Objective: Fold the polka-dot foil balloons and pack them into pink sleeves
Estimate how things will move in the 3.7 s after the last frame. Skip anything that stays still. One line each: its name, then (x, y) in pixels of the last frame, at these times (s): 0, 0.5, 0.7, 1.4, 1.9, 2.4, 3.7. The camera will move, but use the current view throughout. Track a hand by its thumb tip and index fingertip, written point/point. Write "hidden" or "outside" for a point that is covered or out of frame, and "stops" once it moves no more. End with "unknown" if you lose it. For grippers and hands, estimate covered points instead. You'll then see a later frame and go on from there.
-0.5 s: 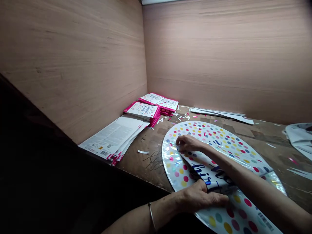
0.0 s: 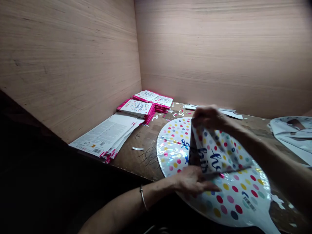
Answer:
polka-dot foil birthday balloon: (216, 151) (209, 164) (211, 168) (205, 170) (195, 158) (199, 158) (205, 167)
left hand: (223, 193)/(212, 185) (198, 196)/(192, 176) (197, 197)/(200, 161) (209, 210)/(212, 196) (178, 157)/(180, 158) (205, 147)/(202, 156) (206, 148)/(200, 146)
right hand: (194, 119)/(197, 122) (230, 218)/(215, 208) (232, 223)/(214, 216) (204, 145)/(199, 137) (219, 155)/(211, 144) (208, 164)/(207, 165) (209, 150)/(210, 146)

